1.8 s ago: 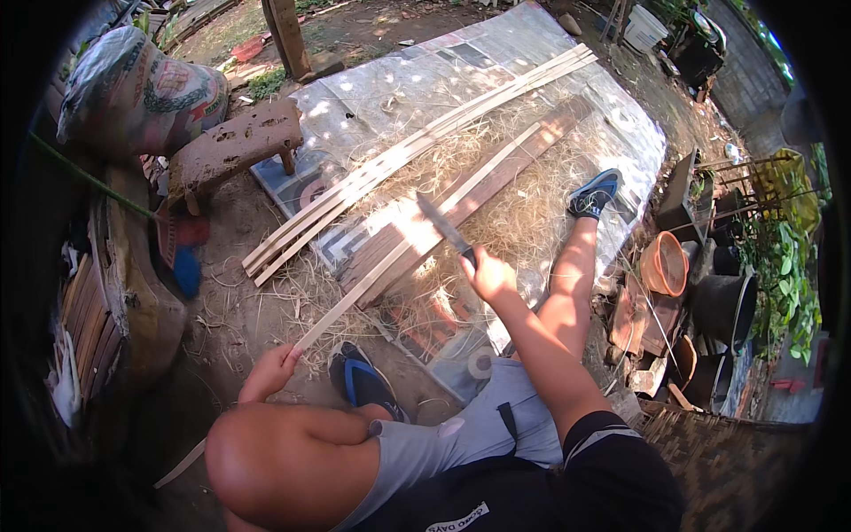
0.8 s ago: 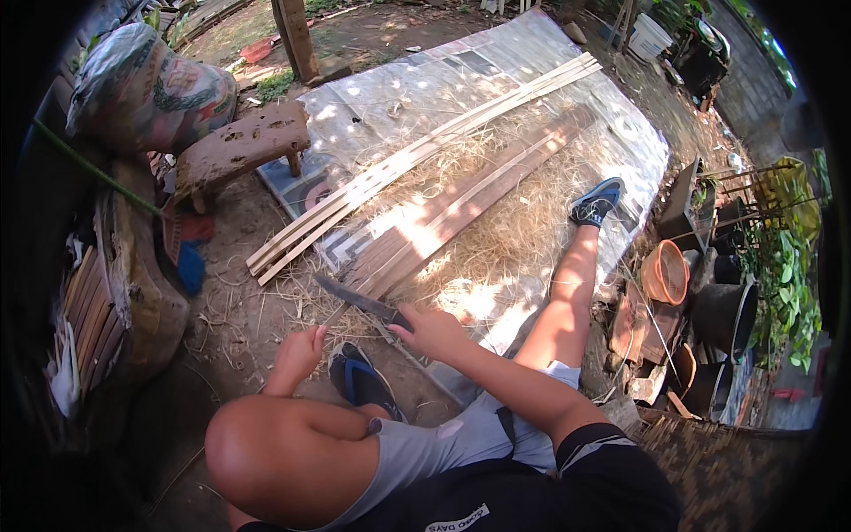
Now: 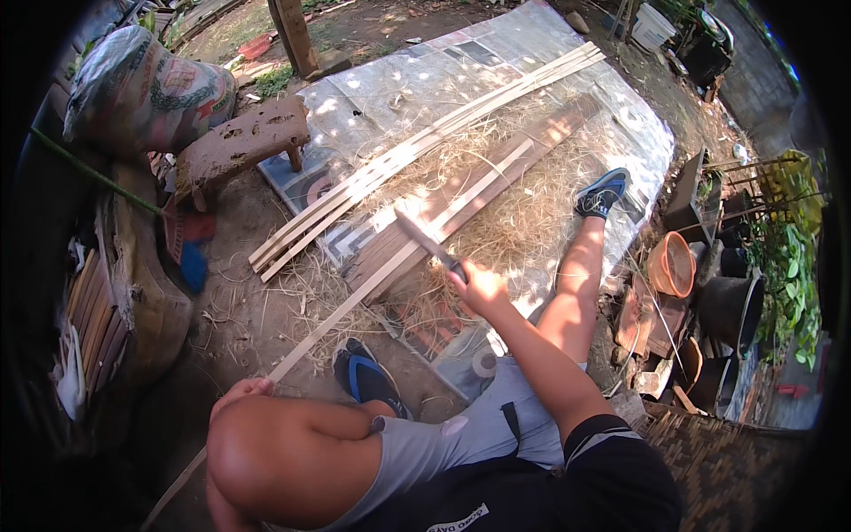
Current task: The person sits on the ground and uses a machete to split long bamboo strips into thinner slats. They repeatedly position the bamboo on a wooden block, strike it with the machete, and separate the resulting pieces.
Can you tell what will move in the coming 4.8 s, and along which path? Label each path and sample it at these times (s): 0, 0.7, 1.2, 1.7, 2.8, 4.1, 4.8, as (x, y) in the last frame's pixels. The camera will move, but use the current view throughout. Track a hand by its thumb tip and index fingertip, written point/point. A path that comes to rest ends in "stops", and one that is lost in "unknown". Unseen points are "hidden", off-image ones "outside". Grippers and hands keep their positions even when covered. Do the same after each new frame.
machete with black handle: (431, 246) (493, 209) (464, 216) (443, 236) (495, 210) (407, 276) (395, 277)
long thin bamboo strip: (332, 318) (337, 316) (332, 322) (341, 310) (338, 310) (310, 336) (310, 332)
left hand: (266, 379)/(271, 395) (298, 353)/(289, 360) (292, 359)/(291, 375) (262, 380)/(271, 398) (327, 326)/(316, 332) (298, 342)/(295, 365) (336, 316)/(324, 320)
right hand: (461, 268)/(472, 264) (499, 239)/(512, 238) (464, 249)/(479, 248) (447, 273)/(460, 264) (483, 249)/(496, 249) (450, 283)/(463, 278) (416, 310)/(429, 296)

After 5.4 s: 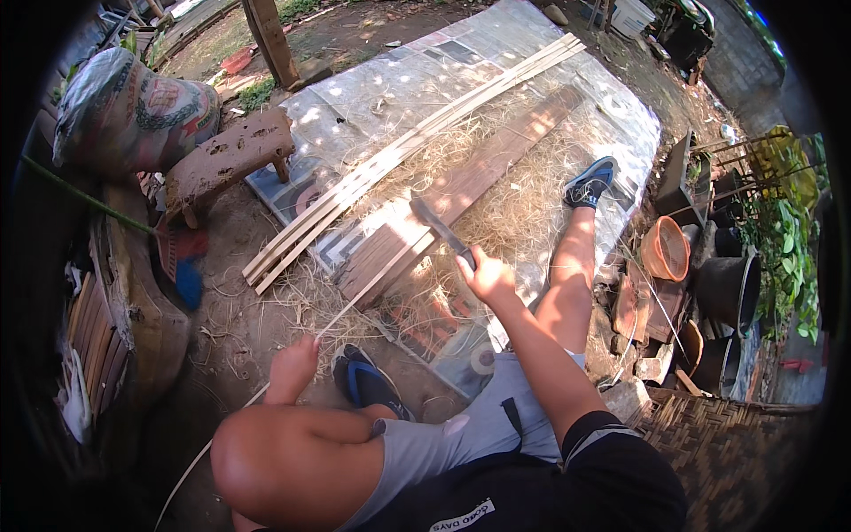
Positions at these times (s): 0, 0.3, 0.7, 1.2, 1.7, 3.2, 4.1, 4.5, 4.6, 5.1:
machete with black handle: (444, 231) (356, 327) (463, 220) (396, 279) (408, 273) (482, 230) (482, 228) (482, 232) (485, 233) (491, 208)
long thin bamboo strip: (293, 359) (290, 364) (295, 365) (286, 365) (286, 371) (265, 366) (221, 386) stops
long thin bamboo strip: hidden hidden hidden hidden hidden hidden (392, 145) (412, 124) (420, 122) (481, 119)
left hand: (319, 343)/(309, 348) (326, 336)/(322, 346) (313, 348)/(310, 364) (299, 350)/(298, 374) (299, 354)/(298, 378) (286, 346)/(277, 359) (249, 286)/(245, 286) (267, 247)/(263, 250) (260, 231)/(256, 239) (338, 248)/(336, 265)
right hand: (455, 266)/(470, 265) (399, 324)/(411, 307) (460, 254)/(473, 254) (433, 294)/(447, 288) (432, 304)/(444, 289) (488, 260)/(494, 260) (487, 260)/(493, 259) (489, 265)/(495, 263) (488, 266)/(493, 265) (466, 256)/(477, 244)

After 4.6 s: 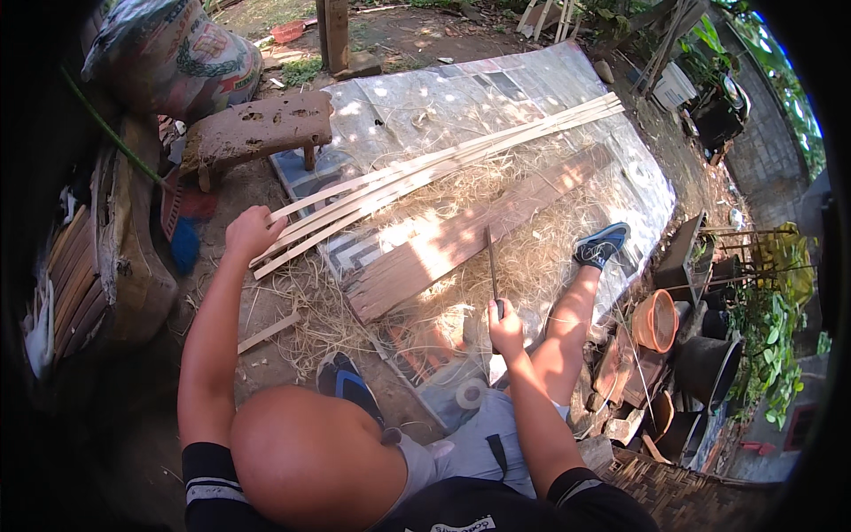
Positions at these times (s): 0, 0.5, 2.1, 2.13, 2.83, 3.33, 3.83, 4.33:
machete with black handle: (493, 271) (507, 249) (393, 304) (395, 302) (417, 266) (390, 292) (364, 319) (364, 320)
long thin bamboo strip: (459, 148) (522, 162) (473, 230) (473, 229) (481, 226) (479, 226) (472, 231) (472, 224)
left hand: (270, 216)/(263, 222) (355, 257)/(348, 273) (477, 230)/(472, 237) (476, 231)/(471, 237) (472, 215)/(472, 234) (474, 222)/(465, 224) (467, 213)/(465, 238) (472, 215)/(465, 228)
right hand: (489, 304)/(494, 303) (473, 291)/(484, 281) (418, 362)/(411, 350) (417, 366)/(408, 355) (404, 339)/(401, 331) (389, 357)/(386, 344) (377, 361)/(377, 358) (383, 364)/(385, 349)

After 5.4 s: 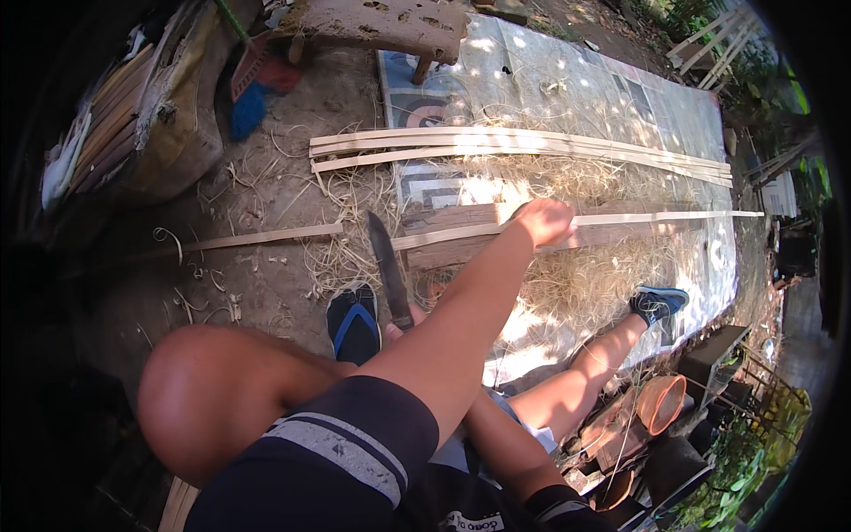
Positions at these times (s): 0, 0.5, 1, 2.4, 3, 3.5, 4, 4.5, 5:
machete with black handle: (390, 271) (417, 264) (356, 279) (368, 273) (554, 258) (460, 242) (538, 251) (573, 250) (493, 249)
long thin bamboo strip: (569, 221) (559, 222) (559, 223) (552, 223) (570, 216) (580, 222) (565, 233) (556, 231) (564, 230)
left hand: (571, 228)/(559, 222) (564, 229)/(552, 220) (565, 231)/(552, 221) (569, 226)/(559, 231) (461, 198)/(448, 174) (370, 261)/(356, 264) (348, 266)/(334, 264) (332, 266)/(325, 283) (357, 268)/(348, 267)
right hand: (402, 322)/(405, 309) (419, 308)/(419, 305) (375, 316)/(382, 314) (372, 320)/(381, 317) (556, 308)/(574, 298) (470, 284)/(491, 280) (529, 288)/(541, 295) (561, 279)/(565, 290) (486, 291)/(501, 294)

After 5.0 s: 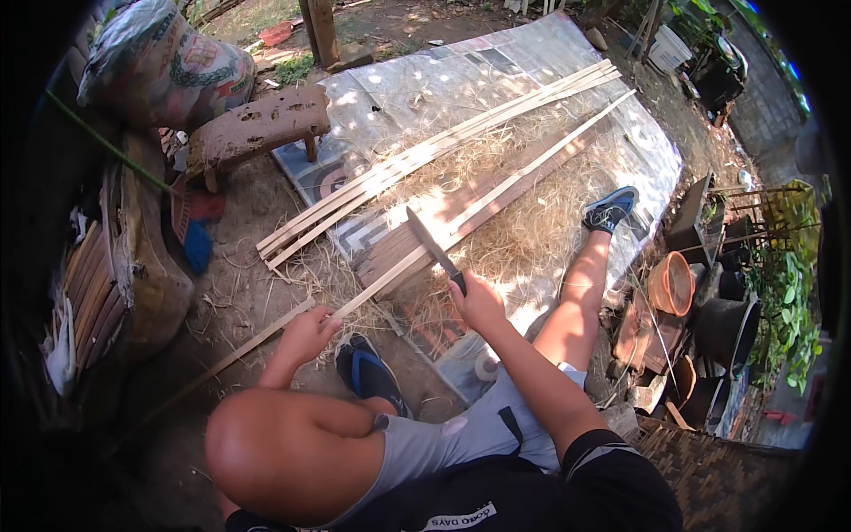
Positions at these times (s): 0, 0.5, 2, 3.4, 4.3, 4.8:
machete with black handle: (436, 250) (373, 315) (372, 312) (492, 217) (398, 283) (408, 259)
long thin bamboo strip: (484, 202) (485, 202) (451, 222) (441, 226) (435, 232) (428, 228)
left hand: (339, 321)/(333, 325) (336, 320)/(327, 322) (271, 368)/(268, 382) (315, 325)/(308, 344) (330, 321)/(320, 324) (327, 320)/(316, 330)
right hand: (449, 286)/(464, 281) (412, 330)/(425, 311) (421, 314)/(433, 298) (496, 246)/(507, 251) (432, 312)/(445, 296) (423, 295)/(439, 285)

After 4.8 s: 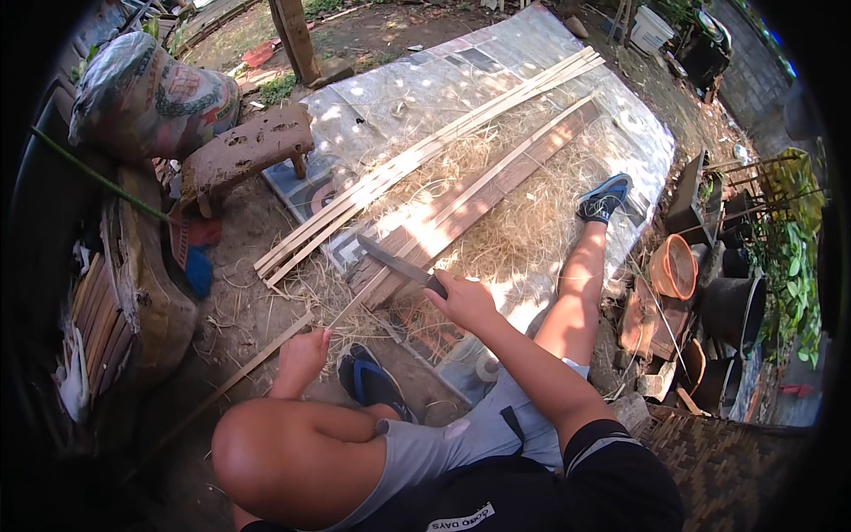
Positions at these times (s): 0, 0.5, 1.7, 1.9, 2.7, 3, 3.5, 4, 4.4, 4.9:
machete with black handle: (402, 267) (437, 248) (456, 226) (394, 291) (416, 267) (478, 221) (414, 259) (452, 242) (472, 230) (436, 247)
long thin bamboo strip: (420, 235) (404, 253) (396, 263) (396, 265) (392, 274) (387, 279) (380, 279) (376, 289) (378, 287) (370, 289)
left hand: (327, 332)/(318, 343) (294, 365)/(287, 377) (298, 356)/(296, 377) (294, 365)/(291, 385) (336, 340)/(326, 341) (314, 351)/(303, 353) (314, 344)/(312, 360) (294, 368)/(292, 387) (325, 352)/(321, 358) (324, 340)/(318, 347)
right hand: (419, 302)/(434, 291) (461, 273)/(477, 264) (466, 254)/(479, 252) (426, 313)/(436, 295) (443, 288)/(456, 277) (486, 249)/(499, 248) (435, 288)/(445, 281) (471, 270)/(483, 258) (483, 262)/(500, 256) (447, 281)/(464, 277)

